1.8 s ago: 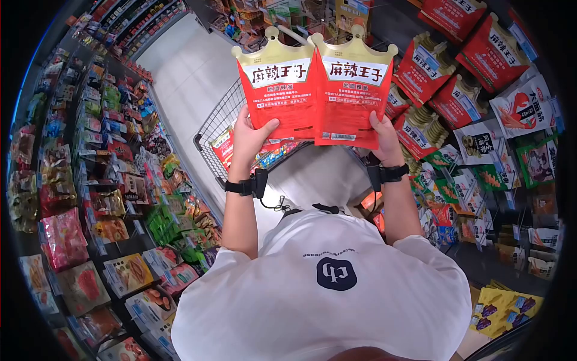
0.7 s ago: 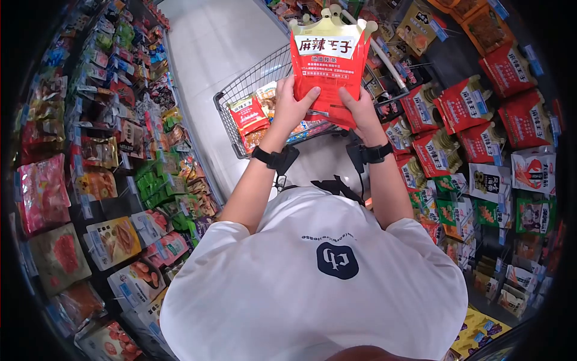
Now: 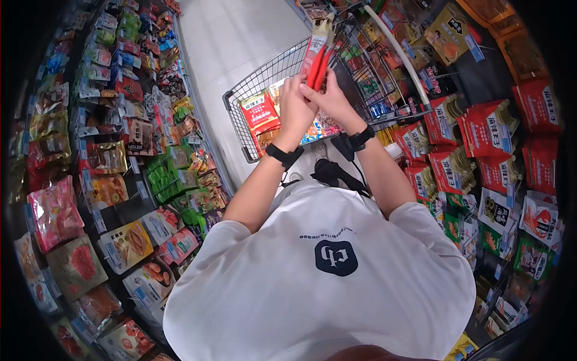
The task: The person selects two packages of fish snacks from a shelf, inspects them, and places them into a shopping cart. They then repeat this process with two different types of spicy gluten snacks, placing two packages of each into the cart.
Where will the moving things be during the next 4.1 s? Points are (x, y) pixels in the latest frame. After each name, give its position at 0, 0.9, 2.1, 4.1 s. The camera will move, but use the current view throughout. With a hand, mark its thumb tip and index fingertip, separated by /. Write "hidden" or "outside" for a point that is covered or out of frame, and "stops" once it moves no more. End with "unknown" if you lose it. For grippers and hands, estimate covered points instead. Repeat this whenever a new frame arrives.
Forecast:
red crown-topped spicy gluten packet: (314, 54) (313, 77) (327, 112) (386, 175)
left hand: (318, 93)/(304, 77) (318, 96)/(303, 93) (309, 112)/(310, 116) (380, 193)/(379, 193)
right hand: (303, 86)/(316, 66) (319, 91)/(326, 85) (331, 121)/(334, 118) (386, 268)/(383, 268)

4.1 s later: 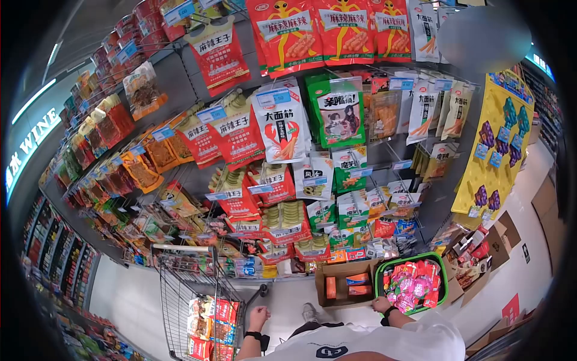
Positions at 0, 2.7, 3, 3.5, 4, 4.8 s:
right hand: (372, 303)/(373, 305) (377, 342)/(376, 339) (400, 230)/(398, 219) (337, 41)/(333, 39) (306, 43)/(319, 38) (297, 50)/(314, 42)

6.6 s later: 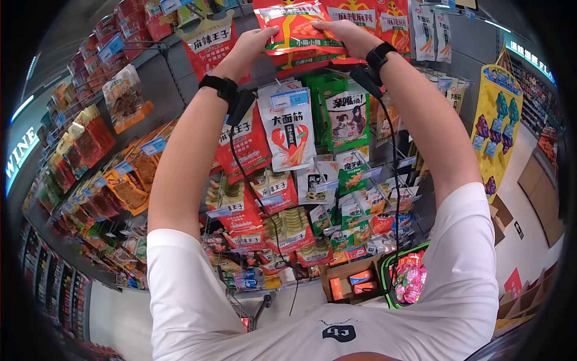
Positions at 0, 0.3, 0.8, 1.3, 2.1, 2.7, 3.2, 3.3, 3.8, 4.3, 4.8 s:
red Weilong packet with yellow figure: (294, 22) (294, 28) (292, 30) (289, 30) (305, 5) (370, 153) (413, 205) (418, 208) (417, 218) (422, 219) (421, 232)
red Weilong packet with yellow figure: (305, 60) hidden hidden hidden hidden hidden (343, 234) (340, 237) (352, 241) (357, 239) (389, 236)
left hand: (277, 27)/(278, 34) (287, 49)/(281, 56) (280, 48)/(259, 52) (276, 38)/(269, 48) outside/(279, 22) (353, 194)/(349, 168) (338, 261)/(325, 247) (333, 262)/(321, 249) (342, 262)/(334, 251) (347, 260)/(340, 250) (371, 257)/(367, 249)
right hand: (314, 25)/(319, 34) (310, 37)/(332, 40) (301, 42)/(310, 45) (298, 41)/(302, 48) (337, 5)/(342, 12) (417, 183)/(413, 156) (427, 224)/(429, 210) (432, 226)/(435, 213) (432, 235)/(434, 221) (436, 234)/(438, 224) (416, 248)/(414, 233)

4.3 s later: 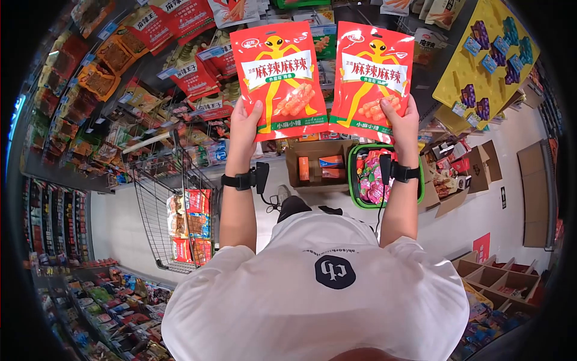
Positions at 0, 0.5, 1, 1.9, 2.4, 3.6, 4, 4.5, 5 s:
red Weilong packet with yellow figure: (372, 81) (366, 91) (303, 146) (341, 101) (302, 99) (306, 112) (225, 137) (121, 196) hidden
red Weilong packet with yellow figure: (279, 80) (318, 83) (310, 88) (339, 101) (353, 108) (348, 121) (225, 160) (127, 201) (133, 216)
left hand: (261, 101)/(259, 91) (292, 103)/(292, 95) (305, 118)/(301, 104) (316, 118)/(307, 97) (291, 123)/(284, 112) (288, 136)/(284, 125) (218, 171)/(212, 152) (146, 220)/(133, 217) (140, 238)/(134, 239)
right hand: (385, 100)/(393, 92) (348, 101)/(354, 89) (337, 108)/(348, 91) (348, 127)/(346, 115) (361, 119)/(346, 116) (352, 126)/(336, 127) (242, 154)/(242, 147) (144, 219)/(144, 195) (138, 222)/(139, 217)

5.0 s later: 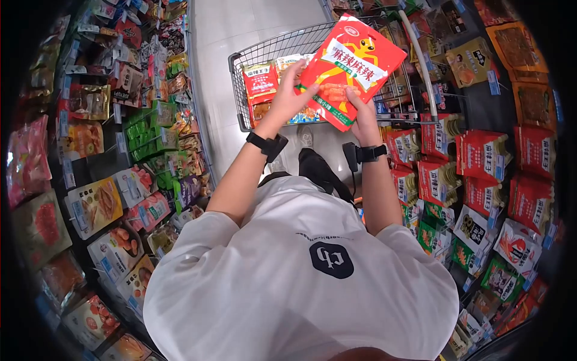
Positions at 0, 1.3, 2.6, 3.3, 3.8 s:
red Weilong packet with yellow figure: (352, 70) (299, 98) (322, 126) stops
left hand: (318, 90)/(306, 65) (292, 106)/(284, 113) (308, 162)/(302, 157) (339, 157)/(336, 154) (385, 197)/(378, 189)
right hand: (349, 90)/(349, 80) (314, 104)/(318, 105) (358, 237)/(357, 238) (372, 277)/(370, 273) (388, 298)/(389, 295)

